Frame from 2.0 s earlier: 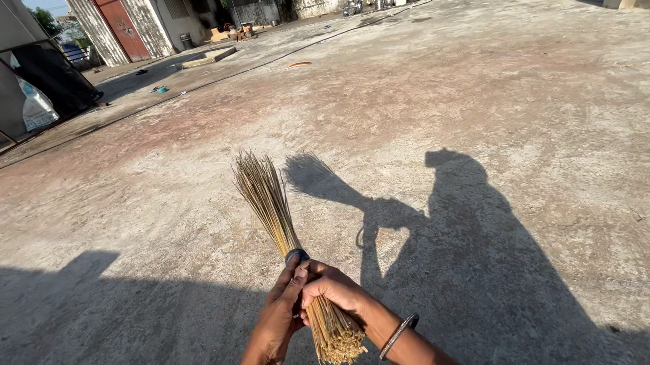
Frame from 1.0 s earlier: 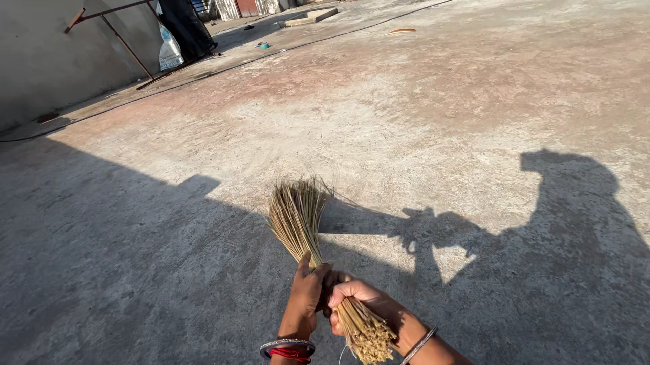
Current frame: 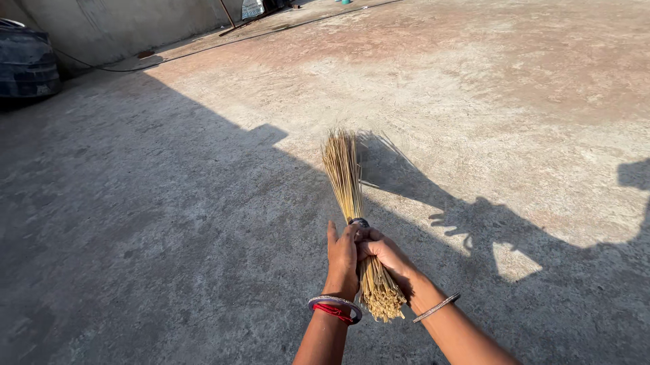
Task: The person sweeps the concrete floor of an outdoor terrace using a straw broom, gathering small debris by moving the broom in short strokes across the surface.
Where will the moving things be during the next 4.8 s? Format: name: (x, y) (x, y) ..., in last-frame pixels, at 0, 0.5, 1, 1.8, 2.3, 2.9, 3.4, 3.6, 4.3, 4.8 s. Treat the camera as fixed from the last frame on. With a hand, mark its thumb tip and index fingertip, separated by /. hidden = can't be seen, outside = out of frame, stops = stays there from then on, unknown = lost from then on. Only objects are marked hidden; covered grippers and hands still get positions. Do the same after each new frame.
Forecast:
straw hand broom: (357, 224) (347, 225) (344, 236) (377, 230) (372, 208) (382, 206) (369, 210) (363, 231) (389, 262) (452, 209)
left hand: (354, 227)/(334, 220) (354, 224)/(357, 229) (352, 237)/(356, 245) (366, 235)/(376, 238) (368, 216)/(375, 222) (372, 216)/(383, 217) (347, 226)/(357, 225) (352, 234)/(363, 238) (353, 243)/(353, 238) (360, 242)/(366, 238)
right hand: (357, 250)/(353, 241) (356, 269)/(353, 255) (374, 265)/(365, 252) (367, 253)/(371, 244) (369, 238)/(372, 229) (375, 230)/(377, 221) (375, 235)/(375, 223) (367, 252)/(364, 240) (400, 288)/(400, 274) (440, 235)/(444, 223)

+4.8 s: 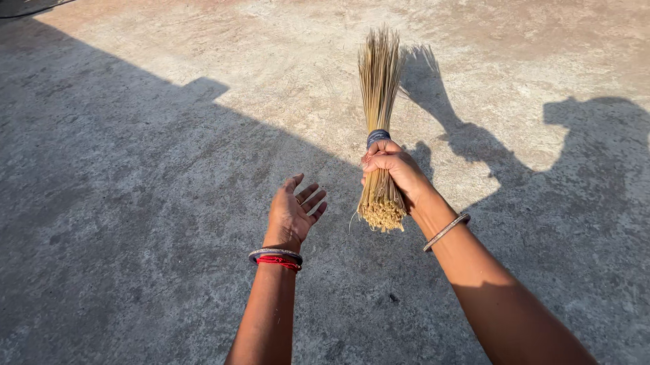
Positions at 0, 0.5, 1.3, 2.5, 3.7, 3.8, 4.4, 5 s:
straw hand broom: (378, 138) (417, 103) (480, 110) (484, 167) (201, 245) (167, 260) (176, 345) outside
left hand: (294, 179)/(302, 175) (337, 162)/(343, 155) (391, 152)/(396, 142) (450, 146)/(436, 142) (221, 241)/(201, 236) (195, 254)/(171, 245) (197, 323)/(171, 328) outside
right hand: (366, 165)/(370, 153) (448, 109)/(442, 102) (493, 134)/(487, 121) (458, 188)/(463, 183) (262, 197)/(249, 188) (231, 212)/(217, 204) (241, 280)/(222, 268) (175, 259)/(160, 248)

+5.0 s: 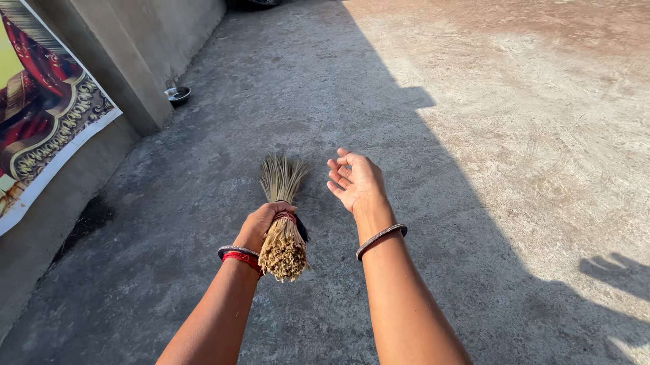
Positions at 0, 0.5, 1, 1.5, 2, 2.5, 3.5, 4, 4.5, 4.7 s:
straw hand broom: (281, 209) (297, 210) (295, 213) (277, 211) (271, 213) (265, 210) (295, 221) (285, 226) (281, 223) (249, 225)
left hand: (292, 199)/(288, 205) (291, 213)/(299, 218) (293, 217)/(305, 217) (279, 217)/(283, 207) (282, 211)/(279, 206) (272, 212)/(271, 207) (303, 229)/(302, 209) (289, 223)/(293, 226) (274, 218)/(284, 219) (245, 215)/(251, 219)
right hand: (340, 158)/(338, 149) (343, 181)/(343, 172) (336, 182)/(335, 171) (323, 187)/(322, 174) (308, 183)/(306, 172) (307, 180)/(304, 173) (333, 201)/(333, 190) (325, 204)/(324, 193) (301, 195)/(299, 186) (286, 201)/(283, 191)

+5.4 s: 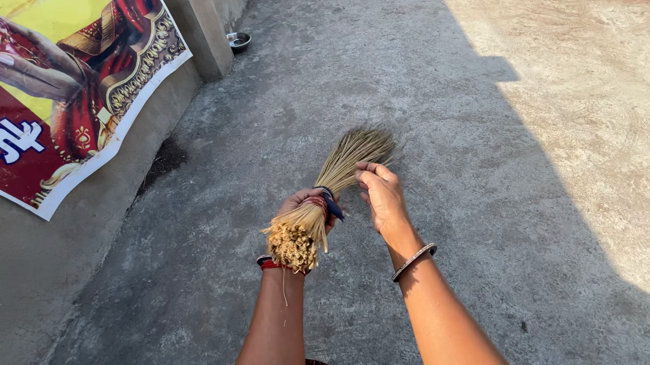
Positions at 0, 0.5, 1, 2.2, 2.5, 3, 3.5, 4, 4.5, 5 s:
straw hand broom: (324, 196) (314, 172) (237, 176) (218, 195) (258, 164) (323, 157) (320, 205) (279, 196) (274, 194) (337, 181)
left hand: (316, 186)/(329, 189) (315, 174)/(316, 175) (249, 173)/(243, 169) (228, 187)/(225, 189) (267, 167)/(254, 154) (321, 158)/(315, 153) (314, 168)/(302, 158) (276, 182)/(263, 172) (281, 188)/(270, 179) (306, 168)/(297, 160)
right hand: (359, 175)/(356, 168) (328, 162)/(327, 153) (277, 149)/(277, 139) (229, 162)/(227, 156) (259, 151)/(265, 146) (324, 153)/(318, 162) (314, 193)/(314, 202) (272, 200)/(275, 208) (274, 196)/(270, 202) (327, 187)/(325, 195)

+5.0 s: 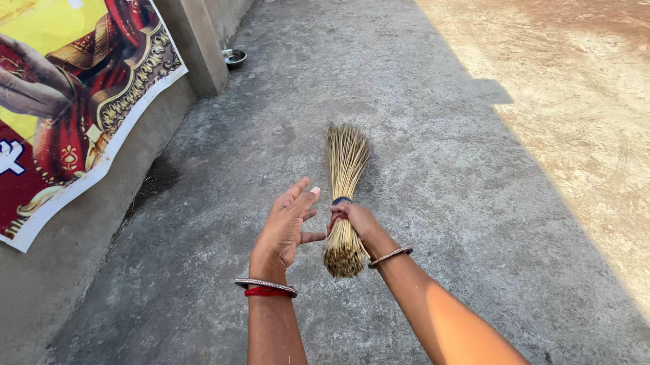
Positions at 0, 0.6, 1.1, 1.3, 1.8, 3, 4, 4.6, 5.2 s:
straw hand broom: (342, 203) (393, 197) (389, 197) (425, 192) (399, 218) (428, 171) (398, 145) (402, 157) (408, 168)
left hand: (317, 191)/(304, 182) (392, 200)/(382, 187) (406, 200)/(388, 182) (426, 206)/(417, 187) (419, 225)/(397, 198) (410, 170)/(394, 170) (399, 146)/(406, 164) (412, 145)/(407, 156) (422, 154)/(414, 177)
right hand: (332, 209)/(329, 218) (395, 199)/(383, 206) (397, 197)/(389, 205) (417, 194)/(416, 193) (406, 215)/(407, 225) (417, 178)/(427, 172) (409, 150)/(406, 156) (415, 158)/(409, 164) (417, 177)/(420, 184)

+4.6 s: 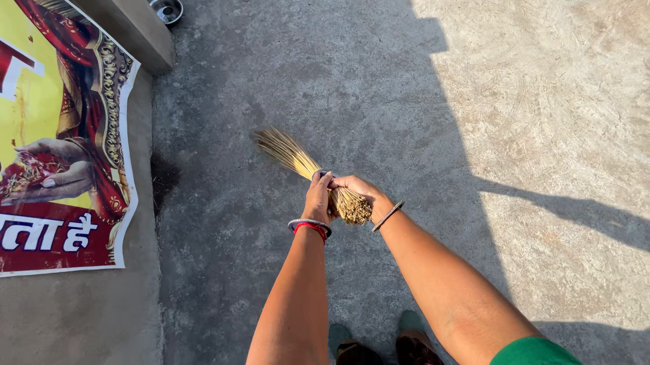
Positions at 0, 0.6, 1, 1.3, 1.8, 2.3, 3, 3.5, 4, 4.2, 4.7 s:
straw hand broom: (321, 178) (327, 189) (356, 139) (366, 173) (364, 124) (348, 149) (393, 71) (293, 110) (359, 41) (347, 74) (316, 51)
left hand: (329, 168)/(328, 165) (336, 185)/(334, 192) (345, 153)/(348, 159) (351, 175)/(347, 181) (366, 142)/(367, 144) (345, 149)/(338, 156) (359, 73)/(363, 85) (315, 115)/(305, 122) (333, 49)/(337, 62) (321, 74)/(319, 85) (333, 51)/(328, 58)
right hand: (332, 180)/(327, 188) (336, 196)/(338, 205) (354, 151)/(354, 154) (353, 187)/(354, 190) (370, 134)/(364, 140) (347, 164)/(349, 168) (386, 82)/(387, 83) (320, 108)/(319, 112) (353, 56)/(355, 60) (342, 88)/(344, 91) (332, 54)/(331, 61)

